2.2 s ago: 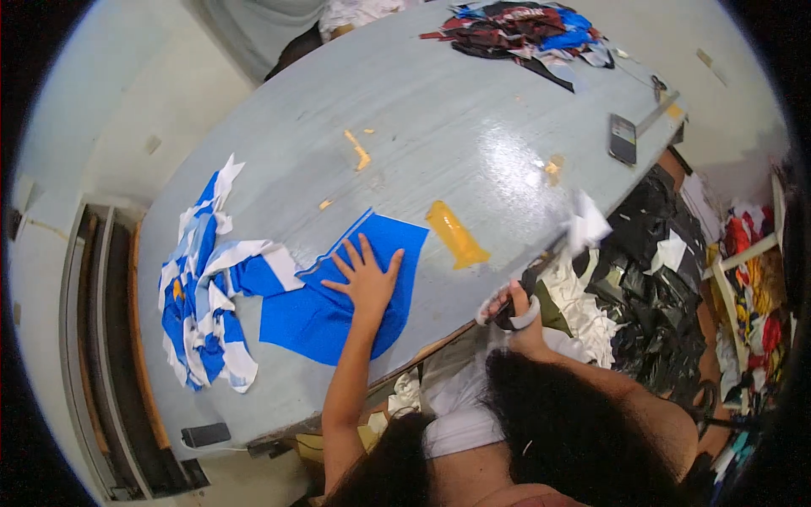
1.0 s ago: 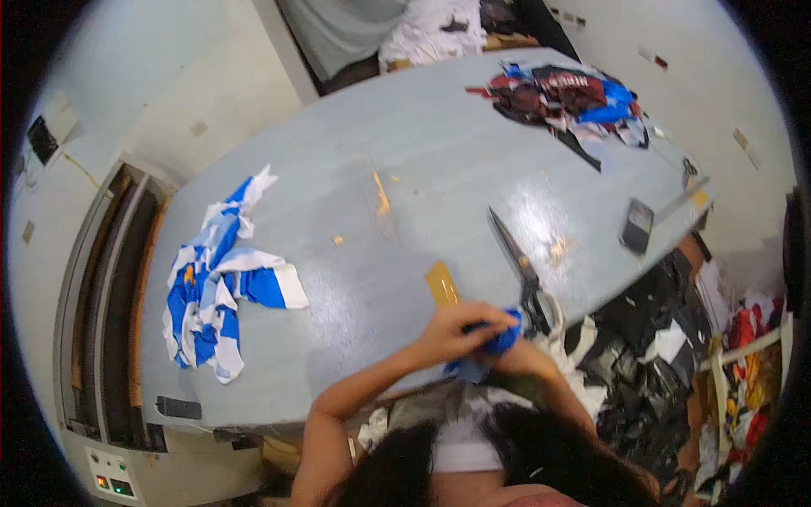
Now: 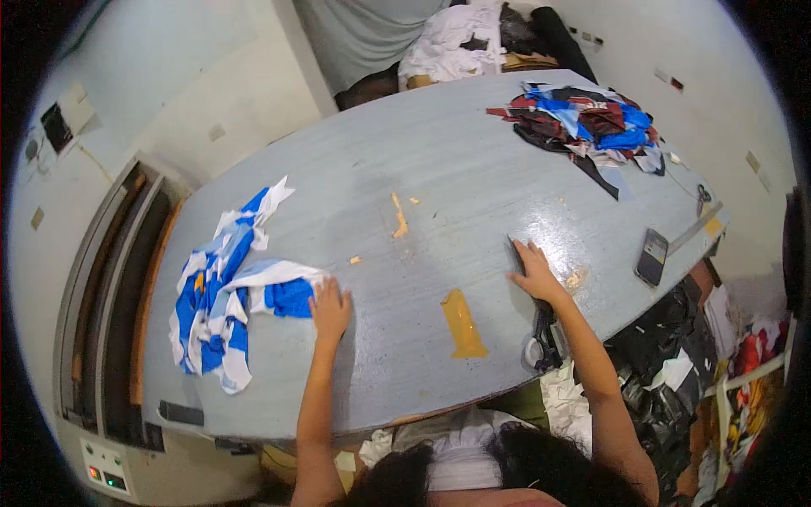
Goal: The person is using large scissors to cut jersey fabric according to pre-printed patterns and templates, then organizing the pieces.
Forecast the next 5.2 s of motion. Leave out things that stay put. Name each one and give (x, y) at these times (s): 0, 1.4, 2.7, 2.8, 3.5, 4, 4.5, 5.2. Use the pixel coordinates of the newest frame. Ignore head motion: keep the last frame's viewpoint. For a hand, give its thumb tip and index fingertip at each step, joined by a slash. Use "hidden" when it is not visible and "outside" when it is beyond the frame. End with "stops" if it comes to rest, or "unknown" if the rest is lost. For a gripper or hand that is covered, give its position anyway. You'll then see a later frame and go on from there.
long blue fabric panel with white border: (286, 293) (431, 270) (399, 377) (409, 371) (446, 354) (405, 218) (411, 221) (409, 212)
left hand: (350, 293)/(331, 278) (221, 307)/(225, 287) (360, 333)/(354, 304) (394, 343)/(389, 311) (272, 265)/(279, 276) (390, 146)/(366, 127) (416, 229)/(405, 214) (461, 240)/(446, 218)
right hand: (511, 272)/(518, 241) (625, 162)/(620, 165) (590, 332)/(591, 323) (627, 322)/(628, 308) (651, 236)/(648, 217) (534, 241)/(527, 229) (494, 269)/(496, 256) (441, 249)/(440, 219)

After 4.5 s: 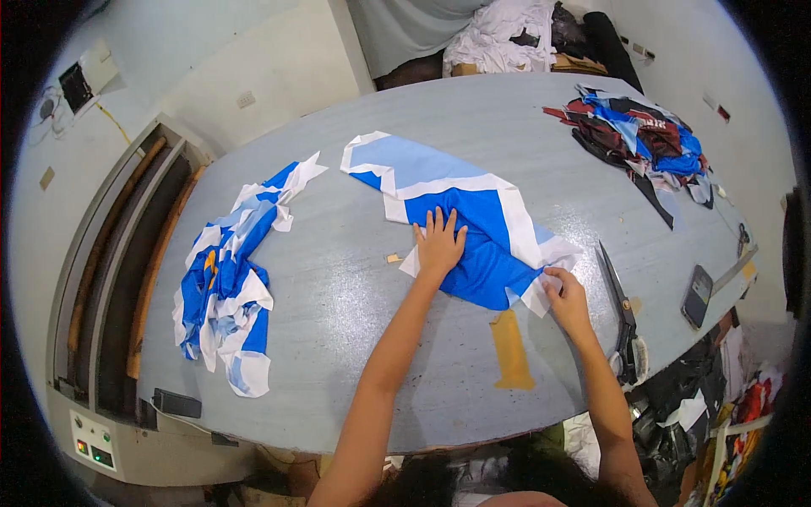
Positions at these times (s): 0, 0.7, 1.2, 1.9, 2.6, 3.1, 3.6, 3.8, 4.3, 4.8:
long blue fabric panel with white border: (463, 218) (464, 208) (464, 207) (460, 206) (460, 206) (460, 206) (460, 206) (460, 206) (460, 206) (471, 304)
left hand: (466, 228)/(454, 208) (520, 249)/(505, 221) (501, 231)/(500, 236) (494, 225)/(493, 239) (497, 228)/(494, 236) (504, 229)/(497, 238) (503, 230)/(494, 240) (504, 229)/(495, 240) (500, 230)/(496, 236) (431, 406)/(403, 376)
right hand: (549, 286)/(553, 271) (495, 255)/(500, 221) (495, 262)/(489, 232) (493, 266)/(488, 235) (493, 267)/(491, 237) (497, 264)/(493, 232) (496, 264)/(492, 232) (496, 264)/(492, 233) (498, 267)/(496, 235) (575, 405)/(565, 372)

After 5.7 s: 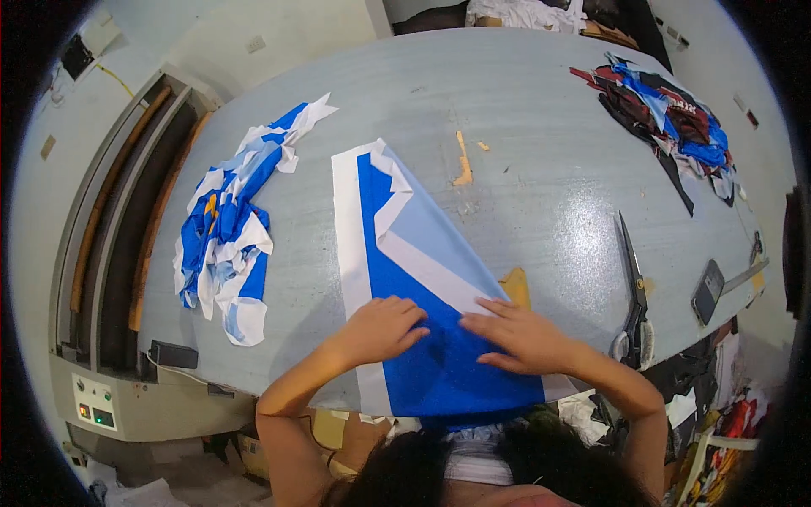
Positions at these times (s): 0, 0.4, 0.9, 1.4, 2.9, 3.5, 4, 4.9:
large black scissors: (636, 294) (636, 294) (636, 294) (636, 294) (636, 294) (636, 294) (640, 296) (543, 395)
long blue fabric panel with white border: (431, 311) (441, 290) (451, 285) (440, 262) (453, 258) (449, 226) (453, 220) (443, 235)
left hand: (422, 342)/(419, 326) (402, 316)/(406, 299) (392, 197)/(390, 181) (388, 271)/(374, 240) (421, 268)/(409, 235) (400, 282)/(396, 250) (505, 273)/(514, 255) (404, 275)/(410, 248)
right hand: (487, 372)/(466, 343) (513, 220)/(519, 196) (481, 195)/(477, 179) (502, 308)/(492, 265) (506, 291)/(509, 244) (538, 323)/(538, 285) (640, 347)/(651, 328) (552, 467)/(548, 453)

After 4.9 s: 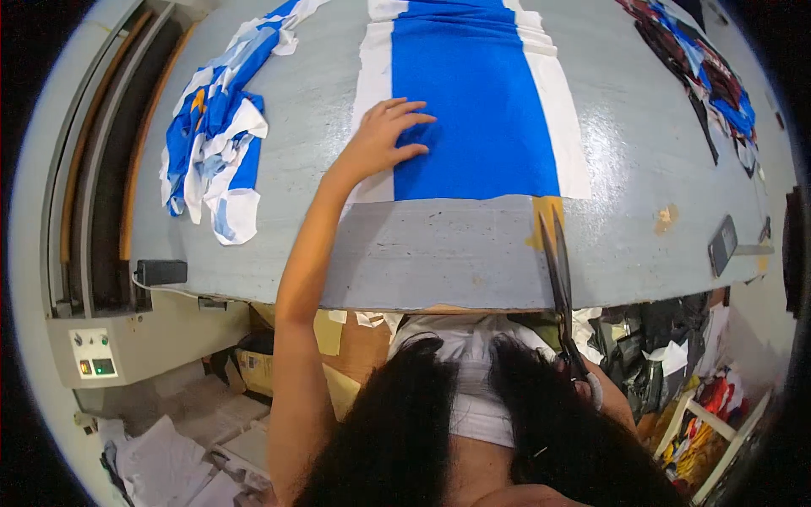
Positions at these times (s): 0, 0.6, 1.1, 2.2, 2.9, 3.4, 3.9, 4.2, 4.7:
large black scissors: (563, 304) (662, 233) (662, 222) stops
long blue fabric panel with white border: (471, 108) (465, 94) (472, 86) (480, 89) (477, 89) stops
left hand: (423, 149)/(431, 121) (362, 215)/(384, 183) (362, 193)/(368, 177) (352, 156)/(365, 156) (349, 154)/(364, 158) (352, 154)/(362, 159) (372, 169)/(366, 158) (368, 163)/(367, 163) (368, 172)/(369, 168)
right hand: (566, 388)/(561, 371) (648, 278)/(663, 288) (656, 257)/(671, 254) (606, 164)/(598, 174) (608, 160)/(597, 180) (590, 172)/(590, 158) (586, 181)/(589, 157) (590, 177)/(588, 160) (601, 179)/(604, 162)

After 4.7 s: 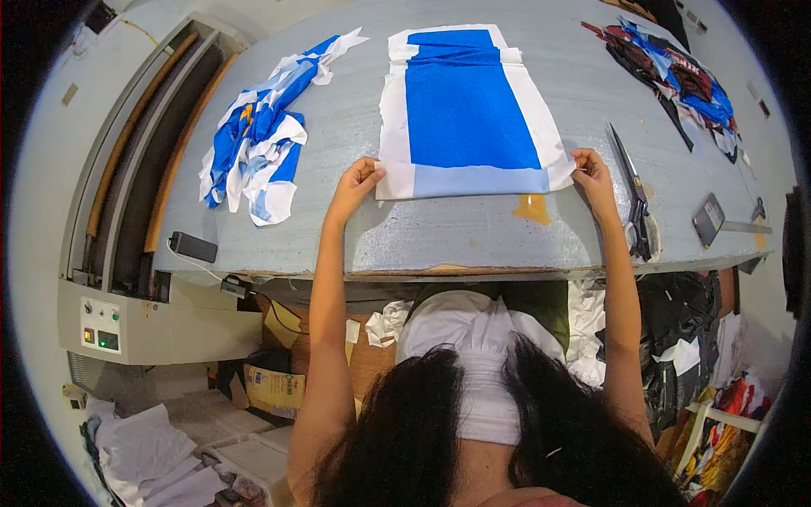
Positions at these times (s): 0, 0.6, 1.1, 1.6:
left hand: (383, 171)/(384, 170) (390, 188)/(385, 151) (375, 197)/(387, 186) (373, 187)/(387, 179)
right hand: (575, 170)/(574, 155) (566, 176)/(566, 147) (579, 181)/(580, 182) (580, 173)/(579, 171)

